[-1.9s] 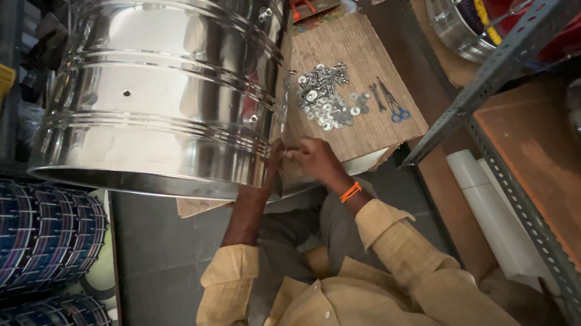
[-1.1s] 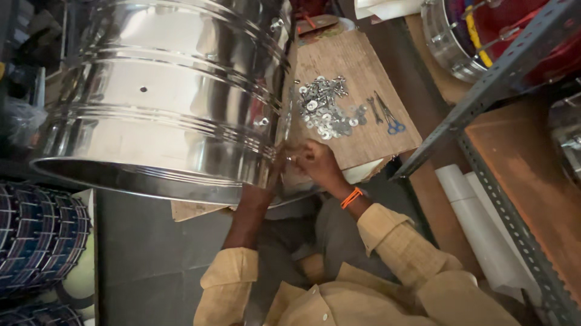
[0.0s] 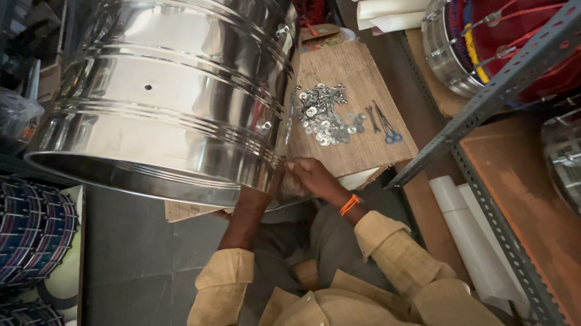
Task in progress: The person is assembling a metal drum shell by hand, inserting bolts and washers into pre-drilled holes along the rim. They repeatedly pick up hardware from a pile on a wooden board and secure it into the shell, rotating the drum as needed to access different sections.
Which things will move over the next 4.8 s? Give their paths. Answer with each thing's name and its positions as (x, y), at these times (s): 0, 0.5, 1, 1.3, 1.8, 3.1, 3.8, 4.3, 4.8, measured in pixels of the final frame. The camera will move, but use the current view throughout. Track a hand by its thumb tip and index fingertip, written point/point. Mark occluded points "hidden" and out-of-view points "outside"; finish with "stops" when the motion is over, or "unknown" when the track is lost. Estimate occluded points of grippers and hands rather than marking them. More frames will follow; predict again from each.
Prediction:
shiny steel drum shell: (177, 93) (176, 96) (176, 96) (175, 96) (173, 99) (165, 105) (179, 105) stops
left hand: (287, 163)/(278, 149) (288, 162)/(277, 146) (288, 162)/(276, 145) (289, 163)/(276, 145) (287, 163)/(273, 143) (286, 158)/(261, 113) (282, 175)/(277, 161) (276, 174)/(275, 162) (284, 177)/(278, 164)

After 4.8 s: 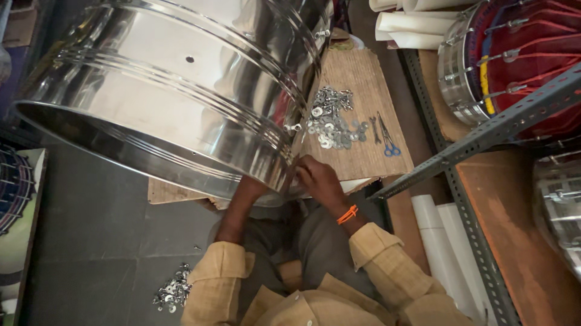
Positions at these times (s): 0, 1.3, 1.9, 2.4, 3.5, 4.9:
shiny steel drum shell: (188, 81) (187, 82) (181, 86) (181, 86) (175, 97) (234, 87)
steel eye bolt: hidden (301, 166) hidden hidden (291, 149) (287, 114)
left hand: (284, 173)/(280, 159) (277, 165)/(276, 153) (285, 163)/(282, 143) (282, 166)/(281, 154) (275, 210)/(271, 204) (289, 223)/(280, 225)
right hand: (297, 168)/(298, 169) (297, 170)/(301, 160) (304, 166)/(305, 163) (303, 164)/(304, 165) (301, 148)/(308, 145) (353, 141)/(353, 137)

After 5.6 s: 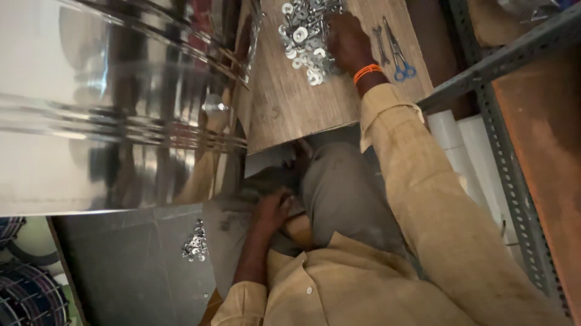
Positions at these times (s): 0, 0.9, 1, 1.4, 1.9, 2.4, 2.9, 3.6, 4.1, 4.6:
flat metal washer: hidden hidden hidden hidden hidden hidden hidden hidden (349, 52) (323, 104)
left hand: (291, 199)/(290, 192) (291, 199)/(289, 193) (292, 199)/(289, 193) (291, 198)/(290, 189) (292, 198)/(289, 189) (291, 198)/(289, 192) (260, 174)/(281, 179) (274, 188)/(284, 185) (275, 192)/(285, 187) (274, 192)/(284, 190)
right hand: (334, 34)/(329, 16) (336, 17)/(333, 15) (319, 25)/(315, 21) (336, 40)/(332, 34) (318, 31)/(324, 24) (310, 33)/(320, 29) (278, 188)/(282, 183) (354, 64)/(349, 55) (352, 52)/(354, 55) (342, 54)/(333, 52)

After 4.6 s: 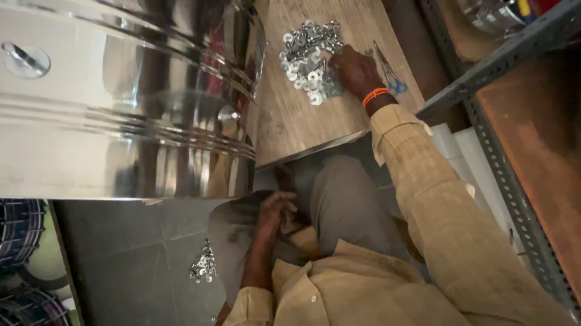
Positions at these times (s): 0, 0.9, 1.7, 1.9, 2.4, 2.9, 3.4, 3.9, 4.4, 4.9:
steel eye bolt: hidden (294, 200) (288, 203) (287, 202) (285, 204) (284, 197) (245, 148) (237, 145) (252, 150) (255, 152)
flat metal washer: (327, 113) (288, 203) (284, 203) (284, 203) (287, 205) (274, 188) (259, 169) (242, 147) (253, 153) hidden
left hand: (283, 201)/(293, 198) (283, 199)/(286, 199) (280, 202)/(282, 201) (281, 202)/(283, 201) (280, 202)/(286, 201) (274, 201)/(281, 195) (248, 221)/(249, 209) (244, 227)/(251, 222) (207, 221)/(206, 202) (201, 194)/(209, 198)
right hand: (342, 66)/(333, 65) (286, 210)/(295, 206) (287, 209)/(282, 208) (293, 204)/(289, 200) (288, 207)/(293, 202) (286, 201)/(288, 195) (254, 147)/(254, 146) (243, 148)/(243, 143) (254, 154)/(254, 145) (256, 155)/(264, 150)

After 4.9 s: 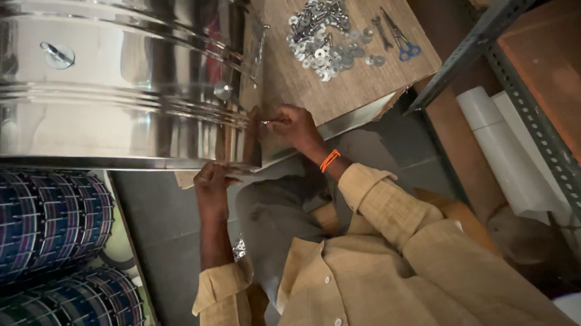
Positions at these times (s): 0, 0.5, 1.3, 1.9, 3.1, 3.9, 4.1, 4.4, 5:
shiny steel drum shell: (127, 63) (126, 63) (124, 51) (120, 56) (117, 53) (129, 67) (128, 70) (120, 74) (92, 88)
left hand: (221, 162)/(229, 166) (253, 134)/(248, 117) (262, 127)/(259, 112) (262, 124)/(254, 115) (264, 124)/(251, 107) (267, 139)/(264, 140) (267, 137)/(264, 137) (264, 135)/(260, 126) (255, 122)/(232, 88)
right hand: (269, 124)/(276, 120) (272, 130)/(273, 126) (272, 129)/(277, 126) (273, 125)/(275, 125) (279, 135)/(279, 120) (280, 127)/(283, 127) (279, 124)/(282, 133) (284, 121)/(283, 130) (280, 123)/(282, 133)

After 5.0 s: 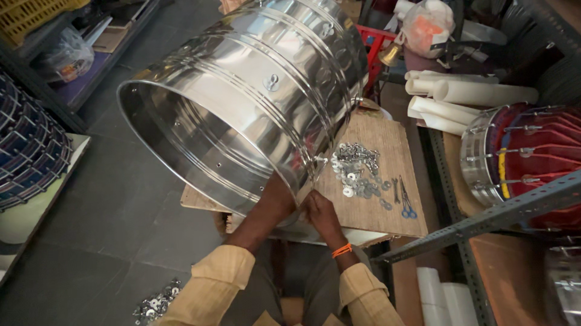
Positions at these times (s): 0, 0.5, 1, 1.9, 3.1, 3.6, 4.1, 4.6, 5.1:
left hand: (310, 186)/(312, 155) (310, 186)/(312, 159) (309, 188)/(310, 162) (312, 189)/(311, 156) (294, 193)/(293, 185) (297, 195)/(297, 187) (294, 195)/(292, 189) stops

